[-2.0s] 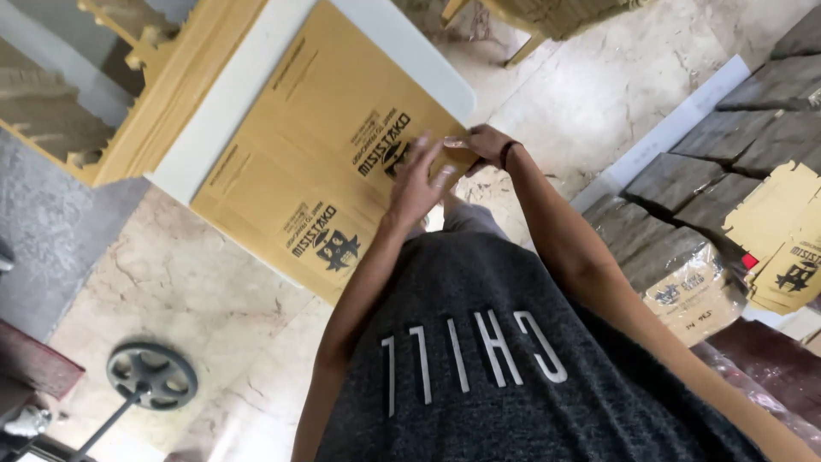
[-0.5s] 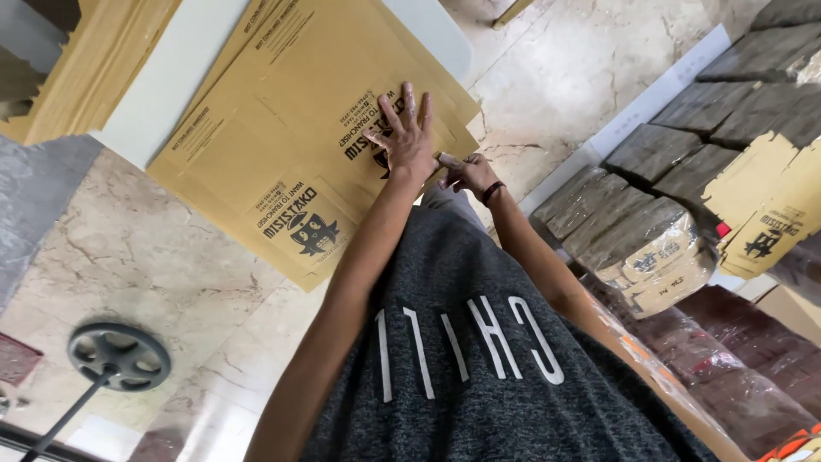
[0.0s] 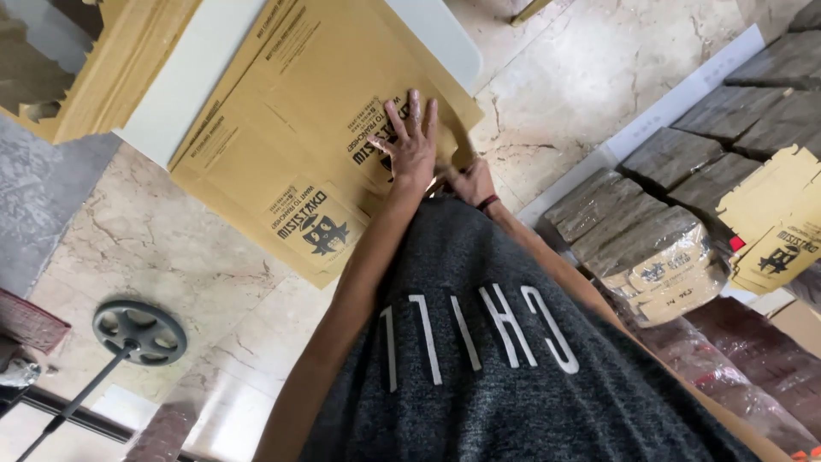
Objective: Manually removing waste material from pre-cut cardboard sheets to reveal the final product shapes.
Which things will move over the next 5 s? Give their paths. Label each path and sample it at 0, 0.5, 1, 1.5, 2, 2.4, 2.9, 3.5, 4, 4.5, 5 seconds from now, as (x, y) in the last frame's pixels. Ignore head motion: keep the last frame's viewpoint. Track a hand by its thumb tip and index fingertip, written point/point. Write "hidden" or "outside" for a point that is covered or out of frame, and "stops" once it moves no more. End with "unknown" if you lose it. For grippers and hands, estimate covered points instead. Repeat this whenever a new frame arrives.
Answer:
printed die-cut cardboard sheets: (326, 135) (318, 134) (298, 133) (288, 138) (291, 140) (290, 130) (281, 119) (286, 134) (294, 141) (320, 137) (313, 151)
left hand: (417, 146)/(431, 101) (411, 123)/(382, 75) (388, 122)/(377, 49) (398, 62)/(325, 29) (393, 69)/(334, 24) (381, 90)/(342, 36) (358, 84)/(335, 22) (366, 94)/(376, 39) (370, 98)/(379, 50) outside (380, 2)/outside
right hand: (436, 158)/(445, 175) (421, 120)/(437, 140) (399, 92)/(403, 114) (395, 83)/(405, 107) (402, 62)/(418, 80) (399, 70)/(396, 89) (374, 52)/(383, 84) (364, 46)/(389, 65) (341, 1)/(371, 18) (349, 6)/(366, 17) (347, 4)/(361, 23)

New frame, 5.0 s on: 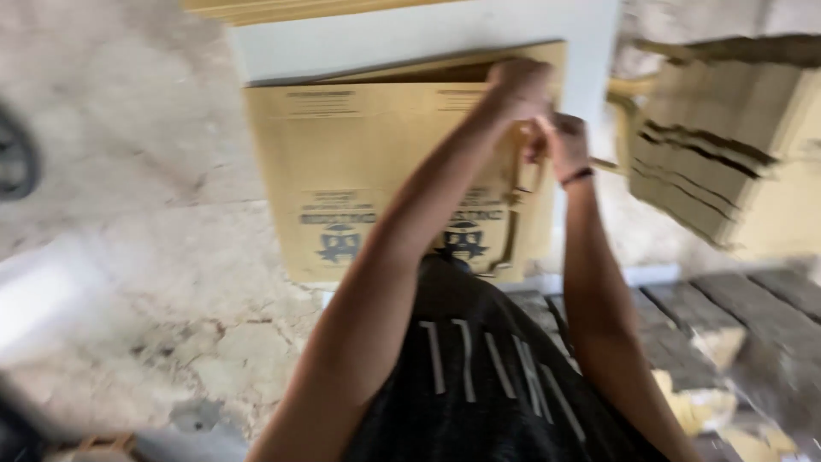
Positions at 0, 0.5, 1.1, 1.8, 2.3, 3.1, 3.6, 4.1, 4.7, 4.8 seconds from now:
printed die-cut cardboard sheets: (398, 180) (388, 176) (421, 173) (417, 135) (426, 149) (414, 152) (417, 192) (422, 201) (423, 218) (422, 222)
left hand: (550, 125)/(539, 93) (526, 104)/(527, 97) (550, 112)/(544, 100) (469, 154)/(480, 90) (480, 116)/(457, 85) (391, 217)/(423, 198) (382, 229)/(431, 205) (390, 240)/(431, 201) (385, 238)/(419, 201) (389, 250)/(417, 201)
right hand: (533, 111)/(528, 131) (534, 92)/(526, 125) (537, 111)/(538, 136) unknown

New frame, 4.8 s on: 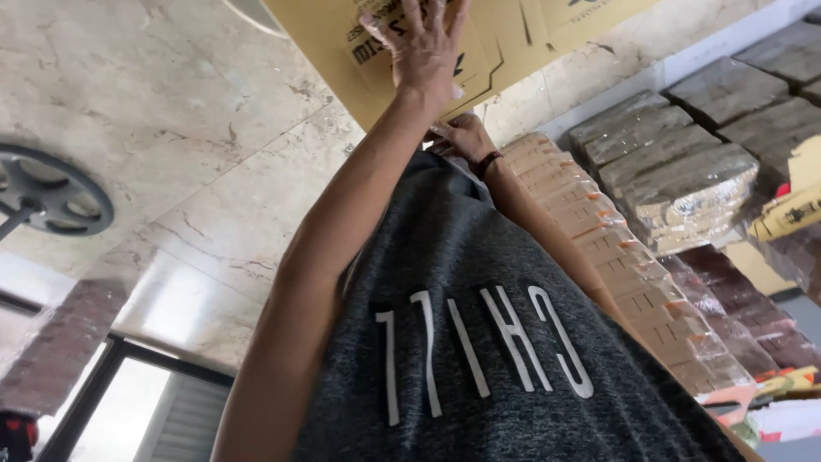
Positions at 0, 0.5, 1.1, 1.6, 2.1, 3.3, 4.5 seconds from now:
printed die-cut cardboard sheets: (481, 26) (472, 24) (485, 23) outside (479, 14) outside outside
left hand: (452, 89)/outside (429, 59)/outside (403, 138)/(403, 131) (402, 96)/(394, 49) (394, 71)/outside (339, 58)/(369, 72) (310, 37)/(339, 50)
right hand: (426, 120)/(430, 139) (454, 106)/(451, 117) (465, 114)/(462, 132) (407, 144)/(407, 153) (414, 133)/(420, 147) (348, 46)/(385, 71) (307, 19)/(350, 49)

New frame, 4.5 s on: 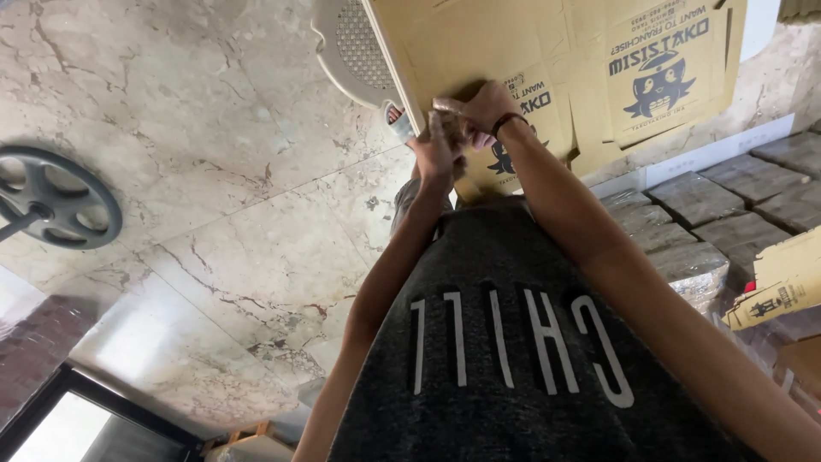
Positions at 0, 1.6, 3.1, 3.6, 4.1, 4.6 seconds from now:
printed die-cut cardboard sheets: (552, 58) (567, 71) (595, 53) (583, 35) (588, 14) (575, 38)
cardboard waste trim frame: hidden hidden (596, 168) (590, 153) (627, 129) (585, 153)
left hand: (434, 118)/(454, 130) (478, 187)/(486, 188) (561, 77)/(525, 18) (514, 83)/outside (504, 74)/(518, 0) (552, 79)/(540, 76)
right hand: (435, 105)/(460, 130) (600, 104)/(606, 110) (587, 107)/(586, 123) (569, 93)/(561, 122) (612, 90)/(600, 118) (575, 137)/(583, 144)

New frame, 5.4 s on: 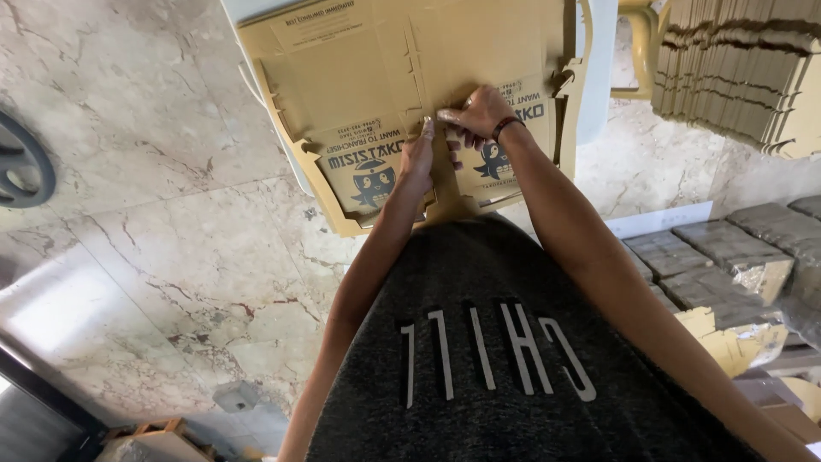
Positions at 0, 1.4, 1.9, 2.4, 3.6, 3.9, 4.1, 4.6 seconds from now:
cardboard waste trim frame: (443, 173) (426, 161) (420, 138) (421, 159) (423, 154) (425, 155) (424, 153) (426, 166)
left hand: (431, 119)/(449, 135) (408, 99)/(436, 102) (418, 88)/(442, 92) (408, 103)/(435, 109) (412, 102)/(434, 106) (413, 103)/(436, 105) (413, 104)/(437, 106) (416, 109)/(440, 114)
right hand: (441, 116)/(458, 135) (434, 97)/(450, 118) (425, 88)/(424, 91) (523, 124)/(549, 94) (566, 123)/(596, 112) (581, 113)/(601, 105) (592, 104)/(610, 100) (518, 150)/(523, 145)

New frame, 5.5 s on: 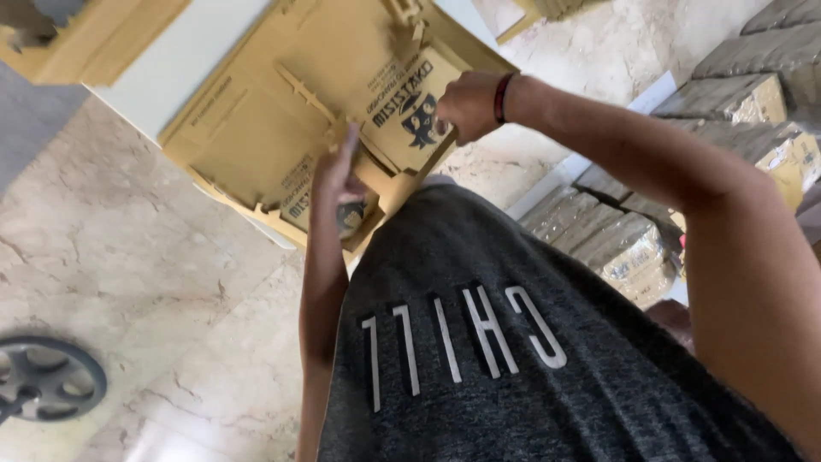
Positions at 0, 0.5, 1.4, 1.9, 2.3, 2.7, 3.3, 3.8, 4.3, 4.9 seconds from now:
cardboard waste trim frame: (366, 167) (358, 158) (401, 163) (400, 114) (391, 117) (414, 96) (423, 96) (413, 80) (389, 142) (375, 146)
left hand: (350, 126)/(346, 143) (427, 161)/(417, 133) (433, 149)/(401, 119) (399, 64)/(395, 74) (403, 61)/(397, 73) (423, 49)/(407, 68) (423, 47)/(413, 54) (394, 62)/(381, 58) (371, 65)/(367, 65) (479, 97)/(463, 92)
right hand: (457, 144)/(441, 136) (399, 159)/(373, 152) (430, 72)/(425, 47) (418, 96)/(417, 65) (442, 89)/(432, 76) (424, 105)/(420, 95) (438, 102)/(429, 107) (459, 93)/(453, 99) (476, 75)/(474, 80) (488, 62)/(479, 79)

